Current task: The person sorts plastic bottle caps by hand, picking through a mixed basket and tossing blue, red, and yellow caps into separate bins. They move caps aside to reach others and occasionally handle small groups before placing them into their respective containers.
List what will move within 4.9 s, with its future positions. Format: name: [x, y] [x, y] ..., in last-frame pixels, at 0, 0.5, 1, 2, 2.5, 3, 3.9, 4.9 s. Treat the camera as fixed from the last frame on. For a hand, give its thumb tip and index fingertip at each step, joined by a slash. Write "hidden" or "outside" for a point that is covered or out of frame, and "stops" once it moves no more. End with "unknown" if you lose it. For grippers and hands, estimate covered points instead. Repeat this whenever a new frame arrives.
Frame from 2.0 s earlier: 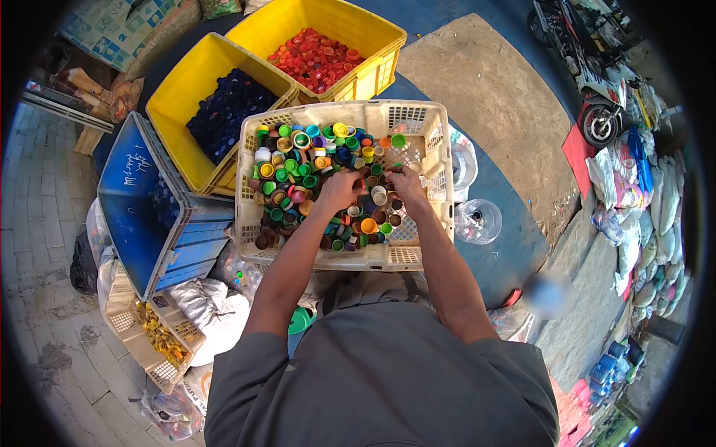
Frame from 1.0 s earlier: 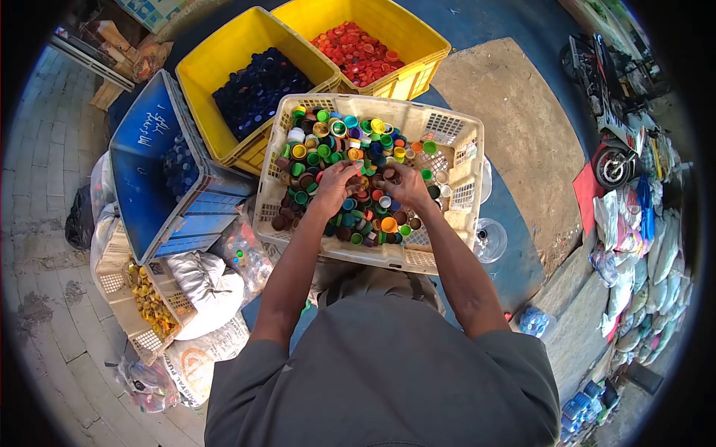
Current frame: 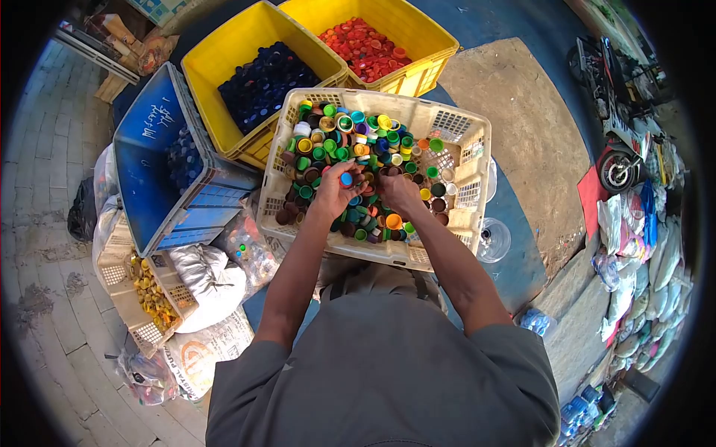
left hand: [349, 161]/[354, 166] [366, 167]/[370, 166] [348, 163]/[356, 167] [352, 169]/[357, 171] [377, 182]/[377, 169] [375, 168]/[378, 166] [363, 156]/[375, 167] [372, 162]/[379, 173]
right hand: [382, 196]/[388, 188] [399, 165]/[398, 173] [378, 209]/[388, 204] [369, 212]/[383, 206] [393, 174]/[392, 182] [400, 169]/[395, 172] [379, 172]/[384, 159] [379, 180]/[389, 179]

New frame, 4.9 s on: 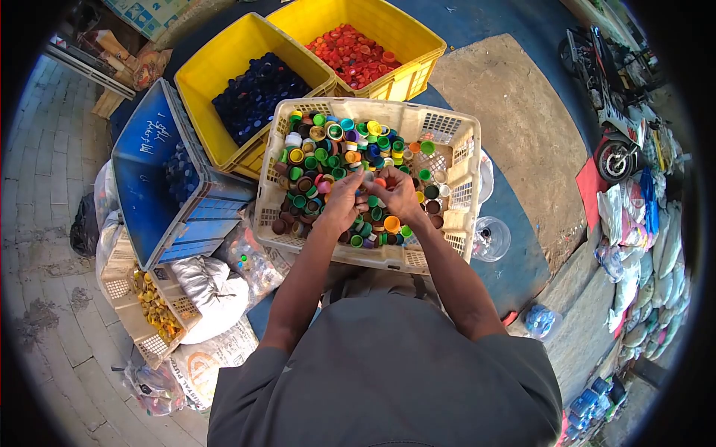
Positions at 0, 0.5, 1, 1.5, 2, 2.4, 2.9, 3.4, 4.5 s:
small orange bottle cap: [414, 146] [414, 146] [413, 144] [393, 142] [389, 176] [385, 103] hidden hidden hidden
light blue bottle cap: hidden hidden hidden [350, 186] [352, 184] [353, 105] hidden hidden hidden
red-orange bottle cap: [379, 183] hidden hidden hidden [386, 186] [381, 107] hidden hidden hidden
orange bottle cap: hidden hidden hidden hidden [361, 176] [368, 107] hidden hidden hidden
left hand: [361, 169]/[369, 179] [368, 180]/[368, 187] [362, 188]/[357, 185] [352, 162]/[363, 166] [339, 163]/[356, 163] [322, 92]/[353, 86] [292, 110]/[320, 106] [326, 178]/[333, 183] [324, 181]/[332, 191]
right hand: [370, 186]/[380, 184] [435, 136]/[428, 145] [405, 150]/[411, 149] [390, 148]/[392, 146] [398, 158]/[384, 161] [407, 89]/[385, 87] [447, 120]/[436, 114] [422, 149]/[428, 161] [426, 177]/[428, 173]

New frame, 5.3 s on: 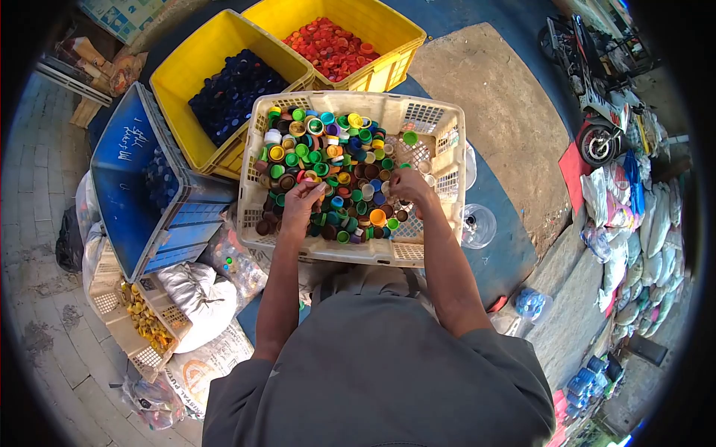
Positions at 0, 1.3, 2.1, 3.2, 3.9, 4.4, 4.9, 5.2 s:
large orange bottle cap: [378, 217] [378, 217] [378, 217] [378, 217] [381, 180] [358, 183] [328, 186] [316, 186]
left hand: [322, 185]/[323, 187] [320, 184]/[319, 182] [358, 180]/[342, 172] [340, 173]/[338, 175] [346, 174]/[347, 176] [345, 160]/[365, 165] [319, 167]/[329, 170] [308, 174]/[315, 171]
right hand: [391, 193]/[393, 188] [349, 185]/[353, 188] [351, 162]/[349, 169] [374, 183]/[378, 184] [379, 189]/[382, 182] [368, 185]/[359, 162] [381, 187]/[380, 182] [372, 209]/[376, 202]

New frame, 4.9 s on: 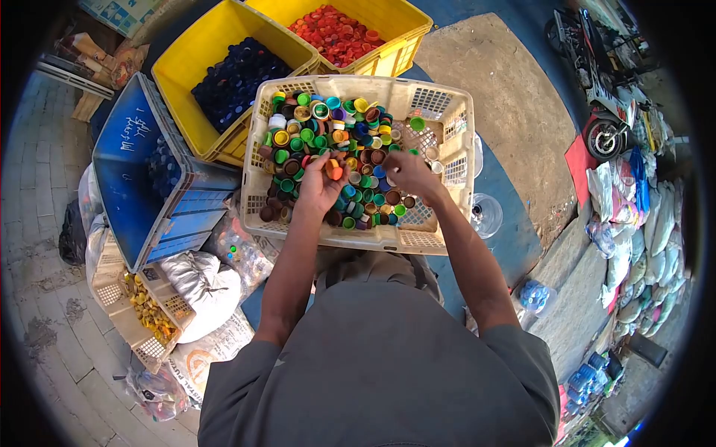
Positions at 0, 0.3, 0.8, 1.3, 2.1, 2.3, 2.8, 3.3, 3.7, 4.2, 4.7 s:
large orange bottle cap: [335, 171] [322, 171] [312, 180] [306, 188] [295, 188] [292, 188] [284, 188] [303, 187] [311, 193] [281, 206] [251, 220]
red bottle cap: hidden hidden hidden hidden hidden hidden [286, 161] [264, 175] stops
coral red bottle cap: hidden hidden hidden hidden hidden hidden hidden [352, 167] [355, 171] [340, 181] [254, 205]
left hand: [325, 151]/[334, 155] [313, 159]/[321, 156] [309, 159]/[315, 162] [299, 169]/[308, 168] [304, 164]/[298, 161] [309, 161]/[302, 162] [281, 167]/[290, 166] [300, 167]/[316, 159] [316, 167]/[323, 161] [332, 178]/[330, 173] [240, 198]/[247, 193]
right hand: [388, 172]/[387, 167] [379, 195]/[382, 188] [379, 161]/[379, 154] [365, 168]/[363, 159] [357, 154]/[352, 152] [350, 177]/[351, 171] [343, 182]/[351, 177] [359, 161]/[360, 164] [362, 163]/[356, 163] [338, 166]/[334, 176] [274, 183]/[272, 171]

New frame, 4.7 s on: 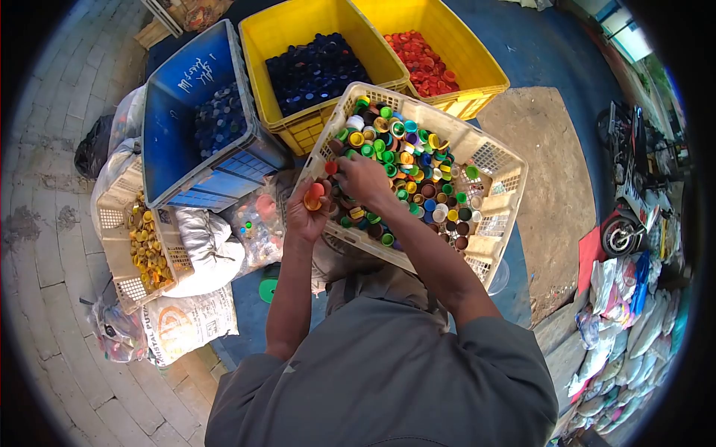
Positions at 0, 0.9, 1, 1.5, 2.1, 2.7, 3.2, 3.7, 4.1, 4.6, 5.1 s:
large orange bottle cap: [312, 202] [340, 196] [348, 194] [361, 198] [369, 195] [400, 172] hidden hidden hidden hidden hidden
red bottle cap: [331, 168] [417, 163] [438, 176] hidden hidden [433, 172] hidden hidden hidden hidden hidden
coral red bottle cap: [317, 190] [339, 188] [348, 186] [359, 188] [366, 186] [395, 164] hidden hidden hidden hidden hidden
left hand: [306, 178]/[314, 176] [333, 173]/[343, 174] [341, 172]/[352, 174] [353, 176]/[363, 178] [359, 174]/[373, 176] [382, 157]/[402, 152] [401, 20]/[424, 47] [363, 147]/[362, 161] [335, 163]/[339, 162] [401, 213]/[401, 198] [400, 221]/[403, 205]
right hand: [340, 178]/[342, 166] [432, 158]/[413, 155] [443, 160]/[430, 161] [421, 178]/[421, 176] [420, 176]/[420, 176] [448, 168]/[431, 158] [521, 71]/[499, 71] [477, 165]/[471, 168] [461, 174]/[463, 167] [441, 209]/[438, 203] [437, 202]/[447, 192]

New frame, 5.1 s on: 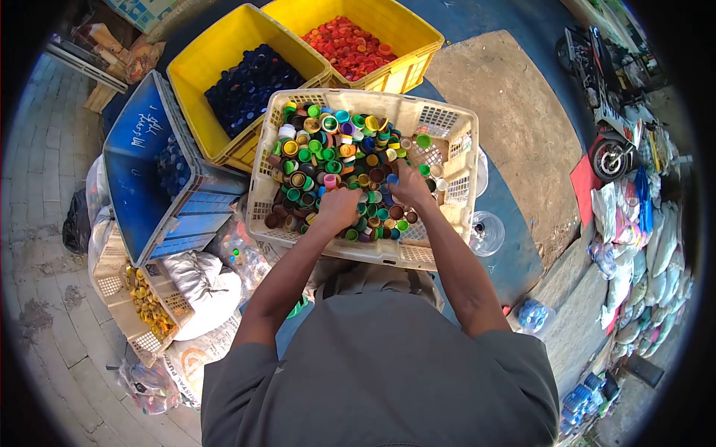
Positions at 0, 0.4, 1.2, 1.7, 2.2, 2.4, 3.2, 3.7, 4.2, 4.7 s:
bunch of blue bottle caps: [393, 179] hidden hidden [410, 172] hidden hidden hidden [400, 191] [403, 192] hidden
left hand: [356, 214]/[355, 198] [358, 196]/[349, 180] [322, 180]/[324, 182] [355, 193]/[350, 191] [346, 203]/[348, 198] [345, 203]/[348, 196] [349, 196]/[348, 194] [331, 175]/[332, 178] [316, 175]/[323, 172] [364, 201]/[355, 187]
right hand: [391, 184]/[398, 170] [386, 189]/[381, 184] [363, 201]/[364, 193] [414, 151]/[405, 161] [392, 187]/[392, 180] [386, 188]/[386, 181] [392, 172]/[395, 176] [387, 175]/[385, 177] [389, 175]/[384, 176] [383, 199]/[381, 191]

